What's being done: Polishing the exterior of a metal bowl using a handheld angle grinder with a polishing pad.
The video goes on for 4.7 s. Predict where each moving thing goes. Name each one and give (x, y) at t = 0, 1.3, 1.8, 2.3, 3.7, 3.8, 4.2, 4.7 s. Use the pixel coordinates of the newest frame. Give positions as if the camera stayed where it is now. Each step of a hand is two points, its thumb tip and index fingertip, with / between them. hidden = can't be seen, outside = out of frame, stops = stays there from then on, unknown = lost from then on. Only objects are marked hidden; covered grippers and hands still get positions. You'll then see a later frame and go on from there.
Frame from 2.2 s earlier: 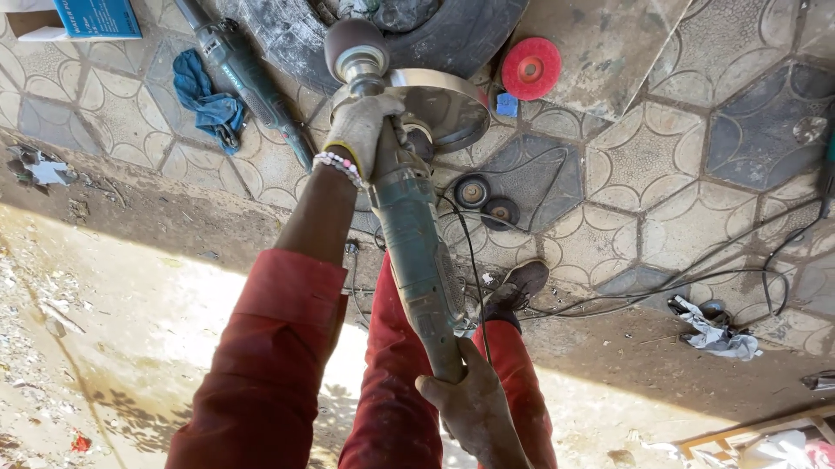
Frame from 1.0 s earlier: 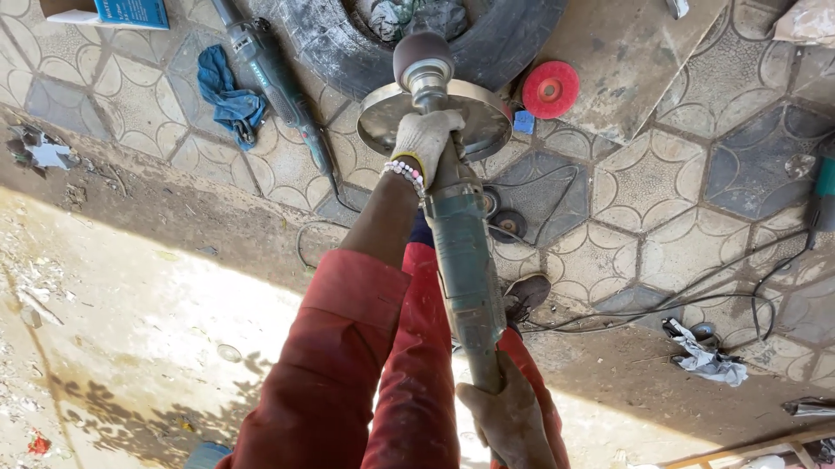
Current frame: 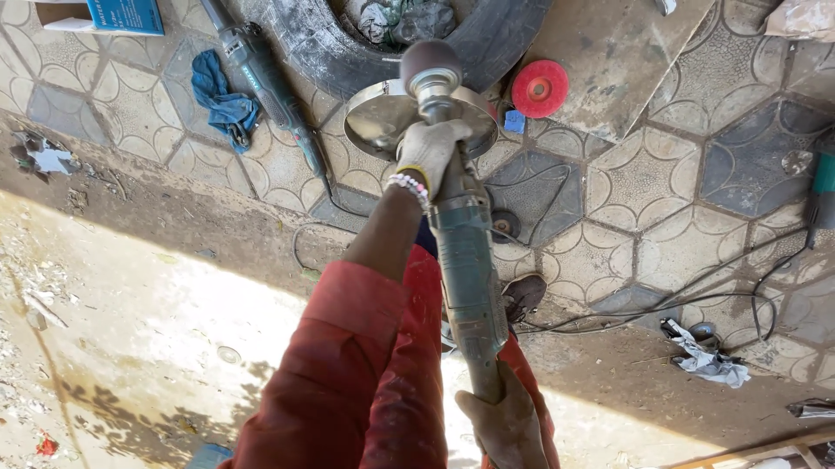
teal grinder with maroon polishing head: (462, 237) (437, 223) (500, 234) (432, 227) (415, 219) (421, 219) (468, 223) (411, 271)
left hand: (466, 135)/(460, 135) (444, 122)/(437, 122) (509, 141)/(505, 138) (424, 127)/(425, 136) (400, 120)/(398, 131) (408, 120)/(406, 127) (467, 121)/(461, 123) (381, 163)/(372, 173)
right hand: (462, 398)/(478, 373) (437, 383)/(452, 375) (480, 400)/(480, 366) (460, 390)/(472, 364) (463, 374)/(475, 361) (466, 376)/(478, 359) (481, 387)/(493, 378) (503, 217)/(518, 187)

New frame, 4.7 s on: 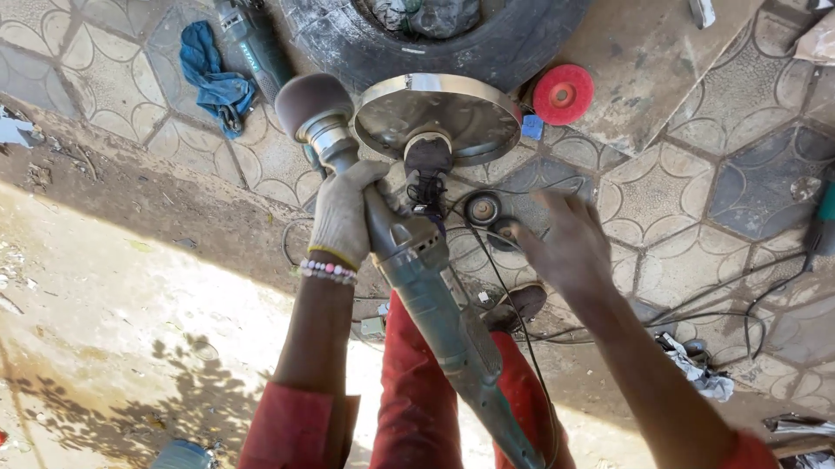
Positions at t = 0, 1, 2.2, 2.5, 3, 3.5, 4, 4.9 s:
teal grinder with maroon polishing head: (420, 284) (434, 301) (445, 226) (490, 238) (476, 237) (429, 229) (446, 248) (487, 238)
left hand: (394, 164)/(382, 174) (415, 189)/(407, 207) (456, 119)/(453, 125) (511, 135)/(506, 138) (494, 132)/(490, 131) (440, 124)/(436, 124) (465, 144)/(456, 140) (492, 132)/(500, 132)
right hand: (517, 228)/(533, 197) (534, 269)/(526, 274) (447, 393)/(465, 375) (468, 403)/(507, 357) (452, 403)/(475, 372) (429, 389)/(446, 374) (435, 409)/(456, 395) (470, 408)/(481, 393)

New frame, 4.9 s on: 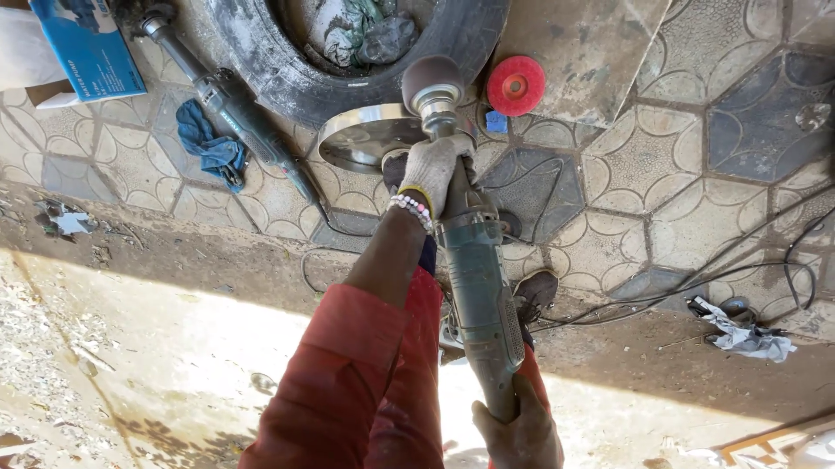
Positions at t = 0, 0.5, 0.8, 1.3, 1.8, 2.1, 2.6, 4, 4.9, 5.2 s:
teal grinder with maroon polishing head: (470, 249) (439, 248) (486, 246) (437, 248) (431, 251) (446, 241) (408, 257) (384, 254) (401, 247) (482, 250)
left hand: (457, 148)/(464, 146) (428, 147)/(428, 150) (475, 147)/(474, 153) (425, 149)/(419, 150) (419, 151)/(410, 150) (433, 136)/(430, 144) (392, 159)/(387, 159) (367, 162)/(365, 166) (389, 152)/(385, 150) (480, 152)/(479, 147)
right hand: (481, 411)/(492, 395) (469, 403)/(482, 378) (498, 408)/(515, 392) (471, 407)/(482, 382) (459, 413)/(474, 387) (466, 411)/(485, 372) (438, 416)/(466, 368) (427, 401)/(443, 388) (430, 410)/(450, 394) (483, 419)/(498, 399)

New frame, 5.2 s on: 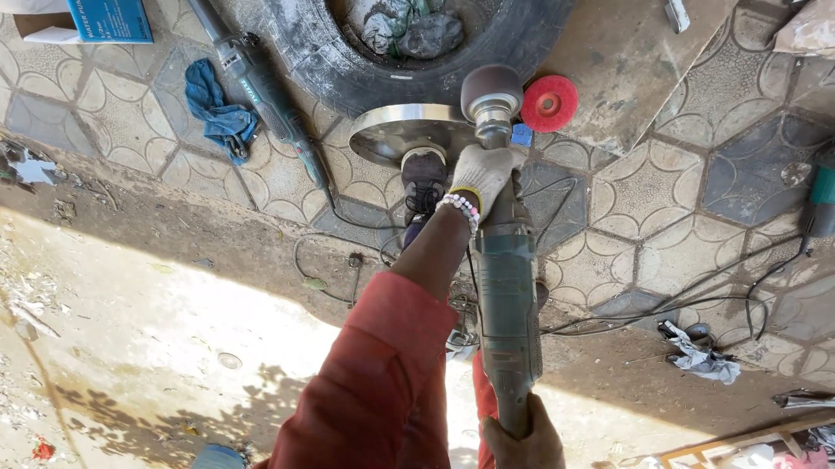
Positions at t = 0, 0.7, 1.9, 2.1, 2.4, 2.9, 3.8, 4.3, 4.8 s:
teal grinder with maroon polishing head: (505, 262) (488, 265) (464, 264) (501, 272) (471, 260) (495, 267) (407, 291) (428, 333) (446, 322)
left hand: (517, 168)/(515, 161) (502, 170)/(493, 165) (472, 162)/(457, 159) (508, 173)/(501, 171) (478, 161)/(465, 158) (501, 167)/(492, 165) (356, 201)/(352, 209) (366, 254)/(367, 270) (392, 245)/(387, 255)
right hand: (488, 423)/(499, 404) (475, 425)/(483, 398) (484, 411)/(491, 380) (500, 423)/(526, 364) (477, 417)/(487, 382) (492, 424)/(499, 392) (471, 258)/(493, 249) (473, 118)/(460, 114) (516, 226)/(530, 209)

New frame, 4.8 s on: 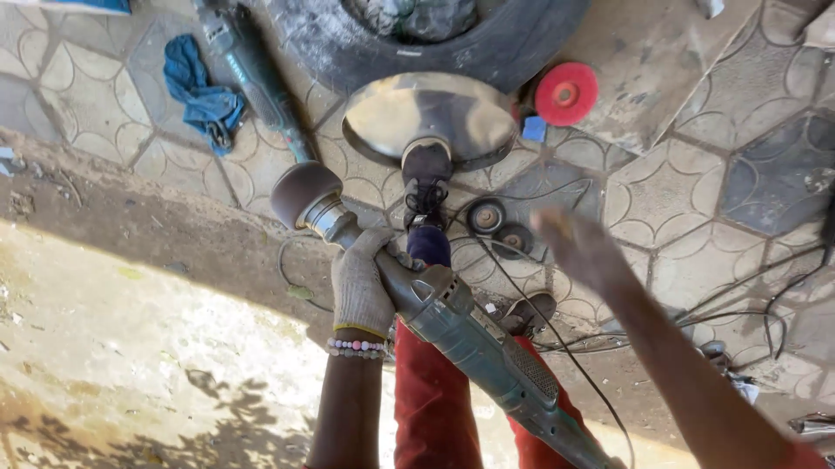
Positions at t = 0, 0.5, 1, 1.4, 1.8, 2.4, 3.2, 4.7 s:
teal grinder with maroon polishing head: (454, 323) (527, 253) (502, 245) (488, 232) (502, 223) (480, 239) (469, 254) (434, 230)
left hand: (392, 231)/(385, 242) (537, 133)/(529, 135) (493, 118)/(503, 125) (487, 112)/(487, 117) (507, 104)/(502, 107) (491, 119)/(479, 115) (482, 140)/(473, 139) (434, 111)/(432, 119)
right hand: (534, 214)/(545, 200) (523, 436)/(548, 400) (506, 432)/(537, 385) (497, 433)/(524, 381) (515, 435)/(552, 382) (490, 443)/(523, 380) (463, 445)/(497, 393) (447, 423)/(473, 367)

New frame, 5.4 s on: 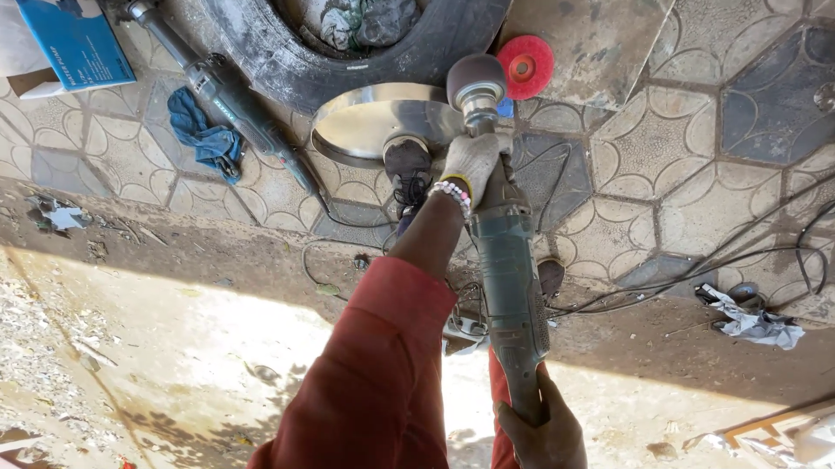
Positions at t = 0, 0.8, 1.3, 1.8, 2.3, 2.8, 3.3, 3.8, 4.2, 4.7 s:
teal grinder with maroon polishing head: (504, 248) (458, 235) (391, 236) (446, 248) (417, 251) (418, 250) (432, 246) (391, 239) (444, 233) (493, 237)
left hand: (506, 150)/(502, 148) (458, 127)/(452, 125) (368, 137)/(369, 147) (426, 139)/(424, 139) (396, 149)/(391, 148) (399, 148)/(395, 149) (414, 141)/(408, 138) (368, 143)/(367, 146) (427, 130)/(424, 125) (488, 138)/(491, 129)
right hand: (502, 408)/(536, 365) (504, 386)/(496, 352) (433, 401)/(457, 357) (477, 423)/(492, 374) (469, 401)/(483, 358) (453, 418)/(474, 367) (463, 415)/(486, 370) (432, 409)/(454, 362) (462, 414)/(492, 364) (486, 422)/(513, 390)

